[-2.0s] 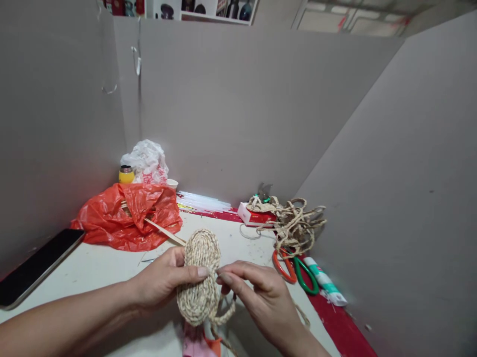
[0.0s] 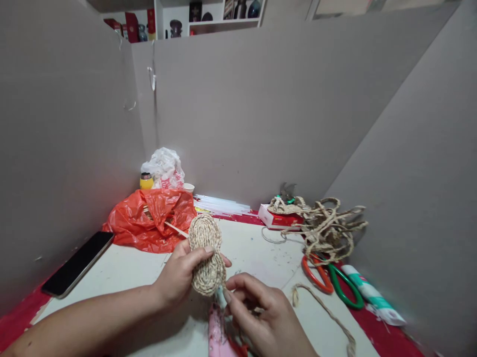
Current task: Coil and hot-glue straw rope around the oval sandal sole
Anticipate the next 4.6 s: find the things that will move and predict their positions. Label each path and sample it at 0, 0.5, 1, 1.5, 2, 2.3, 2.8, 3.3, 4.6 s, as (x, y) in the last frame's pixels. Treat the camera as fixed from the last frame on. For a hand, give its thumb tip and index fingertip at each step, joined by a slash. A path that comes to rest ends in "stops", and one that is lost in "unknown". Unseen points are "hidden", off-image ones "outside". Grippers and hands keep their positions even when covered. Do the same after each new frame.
oval coiled straw-rope sandal sole: (206, 255) (206, 258) (202, 257) (200, 256) (205, 249) (226, 230) (271, 233) (217, 251) (256, 275)
left hand: (215, 247)/(225, 261) (214, 247)/(224, 263) (209, 245)/(219, 260) (207, 244)/(215, 257) (211, 239)/(219, 248) (234, 229)/(243, 234) (262, 297)/(248, 241) (240, 286)/(222, 228) (245, 301)/(260, 262)
right hand: (227, 294)/(224, 300) (228, 295)/(231, 308) (224, 309)/(216, 302) (215, 296)/(215, 303) unknown

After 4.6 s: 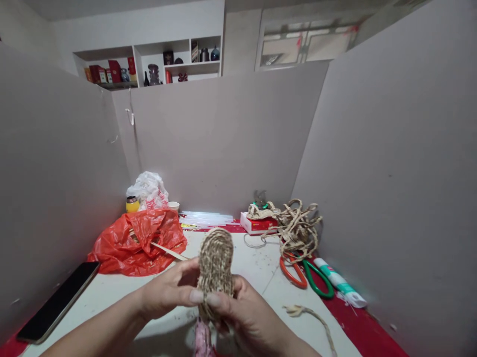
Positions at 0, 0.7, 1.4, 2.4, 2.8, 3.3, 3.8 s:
oval coiled straw-rope sandal sole: (215, 274) (232, 261) (232, 265) (233, 284) (233, 290) (227, 295) (222, 282)
left hand: (202, 293)/(223, 263) (208, 278)/(202, 278) (208, 274)/(205, 276) (215, 283)/(211, 287) (214, 281)/(219, 284) (213, 280)/(211, 287) (207, 275)/(205, 276)
right hand: (209, 296)/(206, 306) (210, 276)/(212, 279) (209, 279)/(208, 281) (238, 258)/(220, 258) (237, 258)/(222, 257) (228, 261)/(209, 263) (216, 277)/(209, 275)

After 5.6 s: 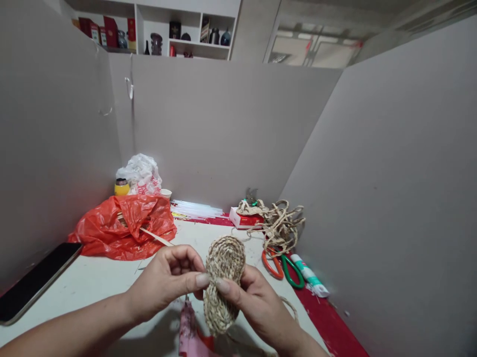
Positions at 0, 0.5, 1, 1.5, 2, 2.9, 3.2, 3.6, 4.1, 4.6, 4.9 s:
oval coiled straw-rope sandal sole: (223, 284) (223, 283) (217, 270) (218, 276) (216, 273) (208, 280) (207, 281) (205, 269) (204, 275) (201, 274) (200, 277)
left hand: (208, 281)/(202, 277) (209, 283)/(202, 280) (204, 269)/(204, 266) (208, 281)/(209, 280) (205, 273)/(204, 273) (211, 278)/(213, 281) (210, 277)/(212, 281) (209, 268)/(210, 270) (210, 272)/(210, 276) (209, 270)/(206, 275) (210, 272)/(206, 280)
right hand: (219, 282)/(211, 287) (223, 282)/(210, 266) (228, 264)/(229, 286) (228, 265)/(240, 293) (230, 269)/(236, 298) (216, 276)/(226, 302) (213, 273)/(222, 299) (231, 258)/(224, 277) (219, 276)/(219, 291) (221, 278)/(214, 273) (216, 283)/(209, 277)

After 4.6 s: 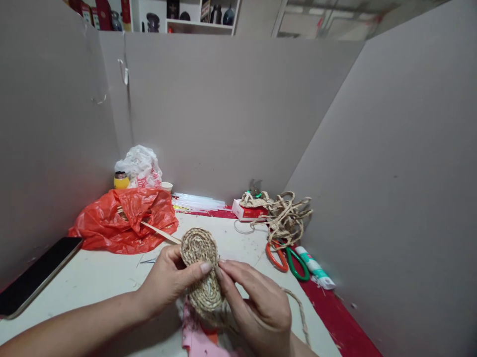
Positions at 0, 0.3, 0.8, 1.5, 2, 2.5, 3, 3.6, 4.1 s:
oval coiled straw-rope sandal sole: (203, 271) (202, 274) (198, 256) (211, 263) (205, 279) (185, 242) (171, 230) (192, 275) (198, 269)
left hand: (211, 266)/(208, 271) (212, 268)/(208, 277) (206, 254)/(208, 255) (211, 295)/(220, 247) (203, 317)/(220, 258) (180, 250)/(200, 229) (159, 227)/(191, 220) (183, 267)/(216, 264) (188, 261)/(220, 268)
right hand: (224, 274)/(217, 270) (219, 280)/(212, 273) (225, 275)/(229, 250) (216, 287)/(222, 244) (213, 308)/(223, 263) (240, 264)/(239, 248) (256, 238)/(260, 247) (216, 266)/(219, 264) (222, 268)/(225, 270)

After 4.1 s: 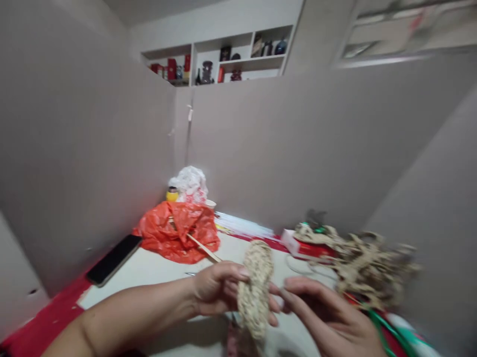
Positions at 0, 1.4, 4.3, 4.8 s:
oval coiled straw-rope sandal sole: (255, 289) (215, 258) (277, 281) (280, 315)
pink hot glue gun: (236, 342) (236, 342) outside outside
left hand: (245, 277)/(278, 296) (257, 273)/(253, 278) (271, 268)/(259, 258) (323, 353)/(339, 354)
right hand: (283, 296)/(286, 300) (281, 285)/(259, 274) (333, 312)/(328, 306) outside/(333, 348)

